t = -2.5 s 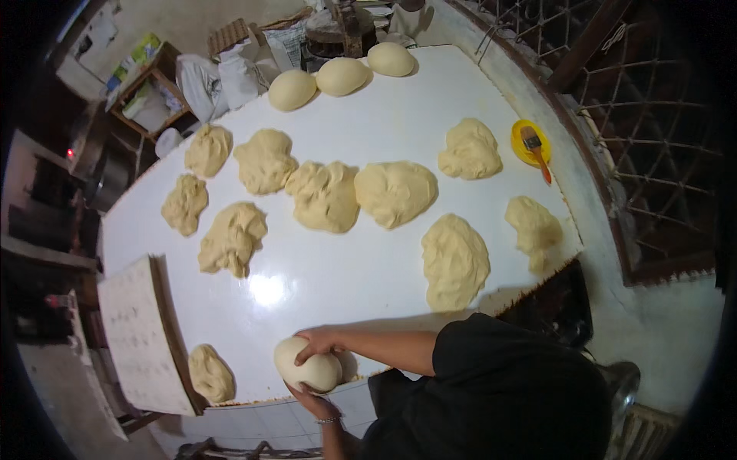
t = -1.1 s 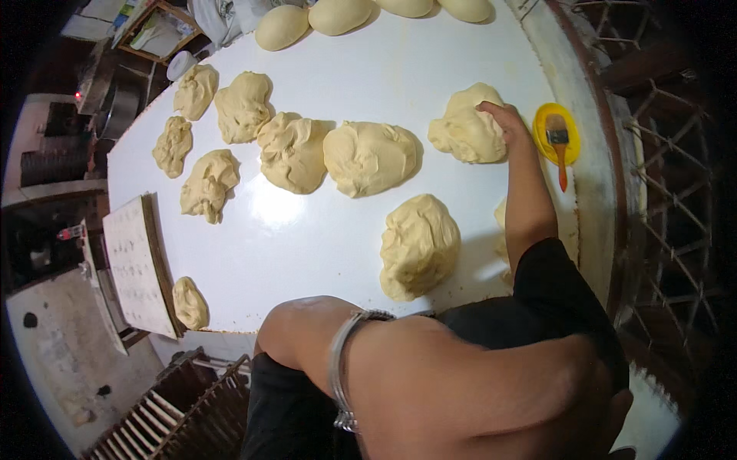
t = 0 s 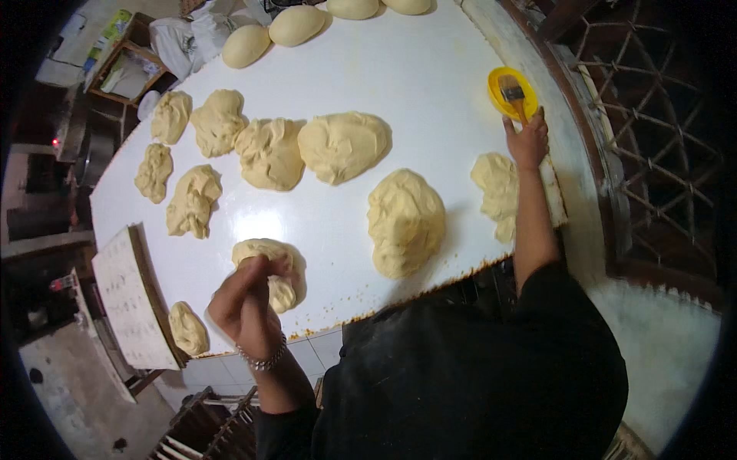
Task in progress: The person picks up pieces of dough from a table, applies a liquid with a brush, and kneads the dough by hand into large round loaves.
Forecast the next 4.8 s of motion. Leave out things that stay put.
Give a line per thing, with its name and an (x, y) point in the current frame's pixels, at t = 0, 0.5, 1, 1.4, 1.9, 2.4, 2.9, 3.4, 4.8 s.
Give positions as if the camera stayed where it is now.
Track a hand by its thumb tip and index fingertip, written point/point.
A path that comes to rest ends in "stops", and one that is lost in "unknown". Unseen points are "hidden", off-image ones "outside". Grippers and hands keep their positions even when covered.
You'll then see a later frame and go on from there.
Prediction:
pale dough piece: (269, 271) (264, 273) (264, 275) (258, 278) (261, 278) (266, 268) (219, 292) (278, 275) (231, 285)
orange-handled brush: (516, 100) (521, 102) (272, 111) (318, 116) (454, 121) (483, 123) stops
left hand: (253, 286)/(245, 253) (262, 270)/(233, 273) (270, 267)/(239, 276) (261, 268)/(229, 275) (263, 272)/(231, 270) (247, 296)/(229, 295) (214, 324)/(205, 304) (208, 303)/(178, 303) (210, 311)/(205, 291)
right hand: (505, 118)/(541, 108) (523, 121)/(526, 116) (286, 110)/(290, 113) (344, 102)/(349, 106) (453, 139)/(454, 143) (461, 153)/(468, 139) (212, 321)/(211, 273) (311, 247)/(313, 221) (195, 298)/(192, 283)

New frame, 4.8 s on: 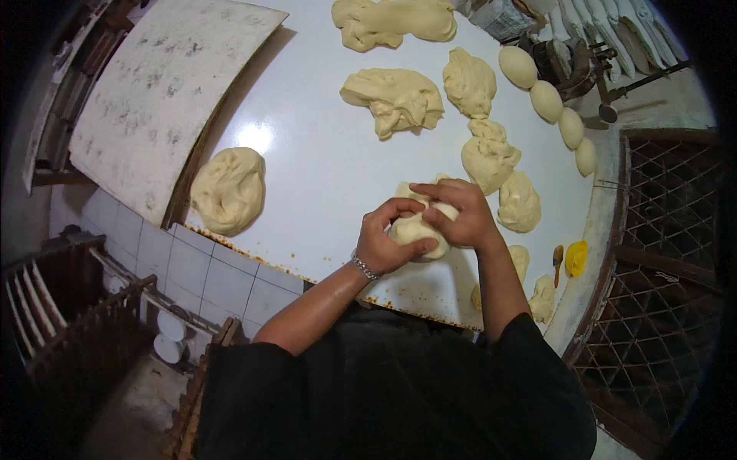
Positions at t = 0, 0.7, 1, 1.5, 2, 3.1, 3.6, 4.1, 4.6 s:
pale dough piece: (421, 224) (398, 225) (380, 208) (402, 258) (375, 213) (405, 195) (394, 277) (384, 252) (394, 268)
left hand: (432, 244)/(416, 210) (428, 169)/(421, 162) (380, 181)/(381, 155) (407, 258)/(388, 238) (409, 171)/(415, 169) (435, 171)/(435, 167) (431, 266)/(420, 249) (425, 254)/(425, 245) (416, 235)/(415, 216)
right hand: (419, 212)/(413, 189) (448, 233)/(444, 217) (390, 175)/(384, 155) (448, 219)/(440, 207) (405, 177)/(400, 162) (441, 181)/(427, 175) (418, 306)/(429, 298) (433, 254)/(427, 237) (420, 266)/(434, 257)

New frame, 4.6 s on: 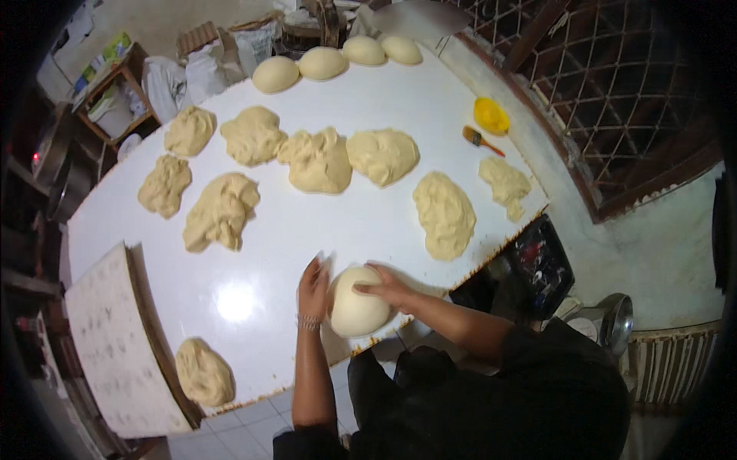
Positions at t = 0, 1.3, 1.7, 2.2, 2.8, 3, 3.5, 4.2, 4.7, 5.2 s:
pale dough piece: (359, 301) (428, 76) stops
pale dough piece: (504, 185) (490, 176) (368, 212) (306, 273) (343, 327) (344, 269) (266, 283) (292, 267) (361, 312) (315, 281)
left hand: (323, 274)/(313, 261) (416, 239)/(404, 239) (345, 238)/(339, 219) (266, 247)/(258, 257) (308, 348)/(284, 334) (271, 327)/(254, 329) (299, 301)/(303, 312) (259, 264)/(256, 263) (357, 312)/(326, 318) (311, 258)/(308, 236)
right hand: (352, 288)/(365, 265) (494, 179)/(485, 174) (396, 289)/(377, 246) (282, 247)/(292, 206) (367, 324)/(366, 300) (346, 242)/(351, 200) (296, 310)/(291, 296) (250, 258)/(252, 250) (337, 302)/(352, 300) (313, 265)/(312, 239)

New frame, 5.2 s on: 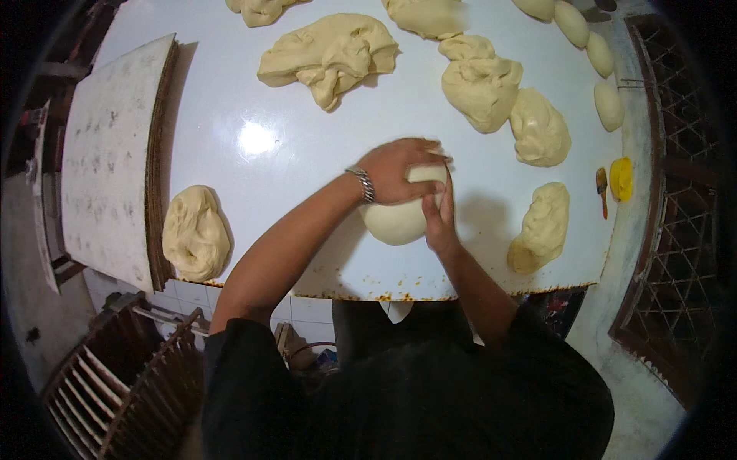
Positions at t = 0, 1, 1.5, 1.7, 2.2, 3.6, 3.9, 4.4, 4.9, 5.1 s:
pale dough piece: (398, 207) (382, 183) (417, 238) (430, 250) (414, 190) (432, 229) (384, 237) (460, 192) (582, 80) (582, 80)
left hand: (424, 190)/(435, 161) (420, 140)/(427, 126) (422, 231)/(409, 205) (445, 241)/(437, 215) (433, 156)/(432, 148) (461, 223)/(449, 208) (336, 210)/(326, 193) (459, 239)/(449, 189) (562, 120)/(546, 108) (493, 233)/(481, 218)
right hand: (418, 197)/(428, 162) (410, 156)/(425, 132) (462, 210)/(455, 191) (473, 276)/(475, 247) (435, 168)/(423, 153) (450, 245)/(453, 224) (389, 240)/(381, 214) (560, 225)/(555, 186) (566, 229)/(563, 223) (543, 199)/(544, 182)

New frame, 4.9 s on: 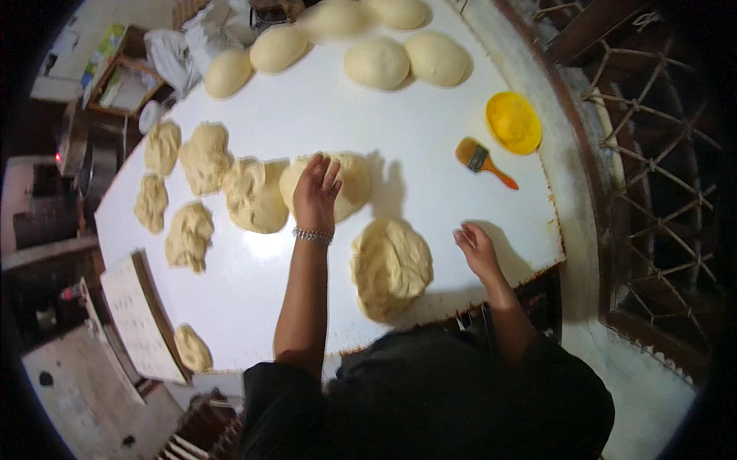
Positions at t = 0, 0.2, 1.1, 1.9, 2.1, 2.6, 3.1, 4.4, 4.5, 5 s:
large pale dough piece: (390, 267) (382, 269) (266, 317) (292, 337) (275, 313) (196, 309) (272, 288) (229, 304) (200, 312) (265, 311)
left hand: (306, 175)/(310, 161) (311, 306)/(311, 293) (261, 356)/(243, 346) (271, 354)/(268, 347) (240, 348)/(227, 338) (195, 346)/(184, 325) (239, 311)/(233, 299) (213, 311)/(220, 299) (206, 331)/(193, 316) (226, 312)/(224, 316)
right hand: (448, 236)/(454, 225) (360, 245)/(376, 215) (292, 332)/(300, 303) (298, 333)/(301, 313) (274, 302)/(263, 270) (213, 344)/(198, 307) (283, 273)/(296, 247) (204, 316)/(205, 294) (195, 339)/(183, 312) (255, 310)/(264, 295)

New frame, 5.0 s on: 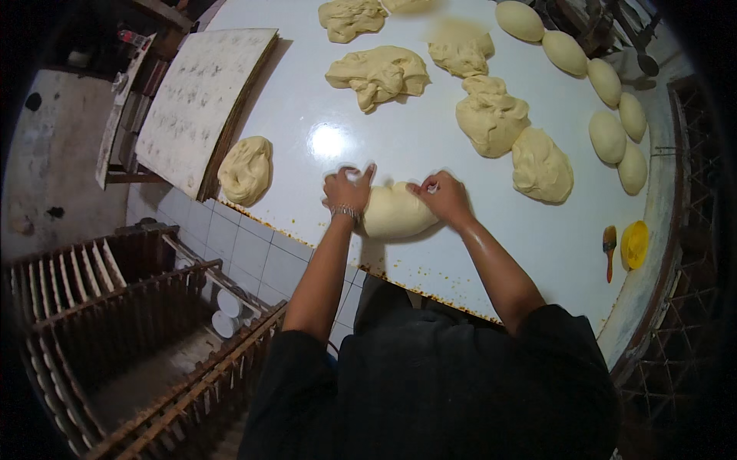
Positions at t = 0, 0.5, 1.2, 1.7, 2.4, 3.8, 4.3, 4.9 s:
large pale dough piece: (398, 210) (375, 171) (412, 221) (404, 176) (425, 215) (443, 256) (450, 271) (399, 265)
left hand: (362, 176)/(343, 178) (375, 139)/(380, 128) (419, 194)/(398, 199) (399, 138)/(407, 133) (451, 177)/(452, 174) (445, 232)/(443, 229) (479, 260)/(476, 247) (352, 275)/(379, 258)
right hand: (405, 201)/(417, 196) (375, 146)/(387, 124) (450, 249)/(459, 230) (402, 155)/(407, 140) (453, 197)/(463, 186) (462, 241)/(461, 223) (472, 264)/(477, 251) (411, 256)/(405, 239)

